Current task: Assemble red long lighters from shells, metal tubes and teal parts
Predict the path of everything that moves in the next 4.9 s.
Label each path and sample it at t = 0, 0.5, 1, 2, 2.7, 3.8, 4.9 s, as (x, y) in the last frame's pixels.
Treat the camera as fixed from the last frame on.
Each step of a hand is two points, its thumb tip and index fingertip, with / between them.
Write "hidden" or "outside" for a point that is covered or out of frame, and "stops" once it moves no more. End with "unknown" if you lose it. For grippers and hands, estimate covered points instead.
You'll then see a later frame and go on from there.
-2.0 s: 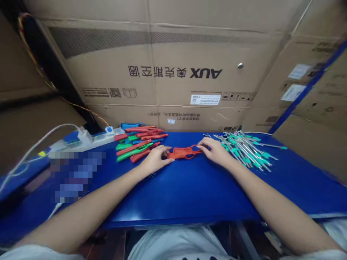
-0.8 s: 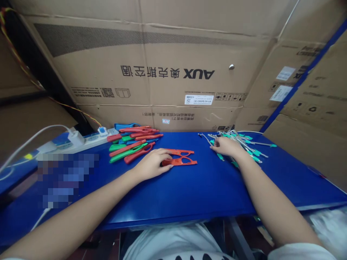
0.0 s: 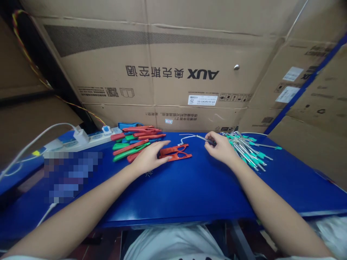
red lighter shell half (base): (176, 157) (178, 156) (175, 157) (176, 158) (178, 163) stops
metal tube with wire and teal tip: (210, 142) (202, 148) (198, 155) (197, 157) (198, 162) stops
left hand: (171, 158)/(172, 142) (175, 158)/(175, 152) (174, 154)/(171, 155) (171, 162)/(175, 158) (171, 167)/(177, 162) (172, 168)/(180, 163) (172, 168)/(180, 163)
right hand: (207, 144)/(206, 141) (201, 150)/(199, 149) (196, 157)/(198, 156) (193, 159)/(193, 158) (197, 164)/(199, 163) (200, 163)/(202, 164) (191, 165)/(200, 161)

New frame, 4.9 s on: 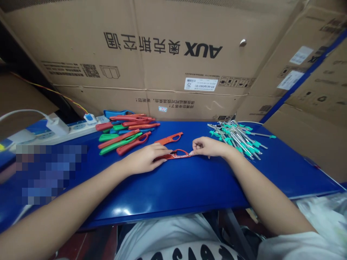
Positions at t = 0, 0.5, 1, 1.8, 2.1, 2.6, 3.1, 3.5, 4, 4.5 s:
left hand: (167, 159)/(175, 154) (167, 160)/(175, 155) (166, 160)/(173, 154) (168, 155)/(171, 155) (168, 156)/(171, 158) (169, 156)/(170, 158) (169, 158)/(169, 160) (166, 163)/(168, 156) (171, 164)/(175, 155) (172, 162)/(178, 155)
right hand: (187, 156)/(196, 152) (182, 160)/(182, 155) (183, 158)/(185, 155) (182, 161)/(182, 160) (182, 161)/(182, 159) (182, 161)/(182, 159) (182, 161)/(183, 159) (183, 161)/(183, 159) (181, 158)/(183, 156) (180, 164)/(181, 157)

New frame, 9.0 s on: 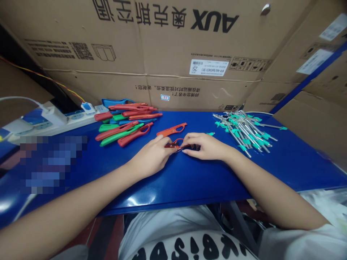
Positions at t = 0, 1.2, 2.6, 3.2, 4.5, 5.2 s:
teal plastic trigger: hidden hidden (198, 133) (184, 143) (178, 146) (179, 146)
left hand: (171, 152)/(179, 151) (172, 152)/(180, 150) (171, 151)/(177, 151) (175, 152)/(178, 145) (175, 153)/(176, 147) (176, 152)/(178, 144)
right hand: (186, 152)/(181, 151) (186, 152)/(182, 151) (202, 135)/(202, 134) (192, 143)/(189, 146) (186, 147)/(184, 150) (188, 148)/(183, 149)

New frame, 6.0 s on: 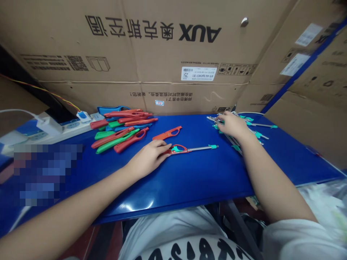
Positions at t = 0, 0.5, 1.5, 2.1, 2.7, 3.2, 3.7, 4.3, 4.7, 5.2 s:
small silver igniter: hidden (219, 119) (171, 142) (167, 137) (169, 144) (170, 144) (170, 142) (171, 144) stops
left hand: (170, 154)/(175, 148) (168, 154)/(172, 151) (171, 147)/(172, 146) (168, 141)/(170, 143) (168, 145)/(171, 147) (169, 148)/(172, 145) (169, 144)/(170, 142) (170, 146)/(171, 144) stops
right hand: (219, 124)/(216, 121) (218, 124)/(217, 122) (198, 130)/(196, 127) (179, 157)/(174, 154) (176, 151)/(176, 148) (177, 146)/(177, 145) stops

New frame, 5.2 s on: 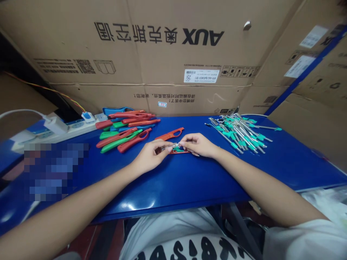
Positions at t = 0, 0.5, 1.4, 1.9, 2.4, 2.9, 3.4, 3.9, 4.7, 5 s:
right hand: (178, 144)/(181, 147) (178, 144)/(181, 147) (176, 147)/(181, 149) (179, 143)/(183, 146) (178, 145)/(181, 147) (177, 146)/(181, 148) (178, 144)/(182, 146) (177, 144)/(181, 146) (183, 137)/(183, 138) (182, 141)/(177, 141)

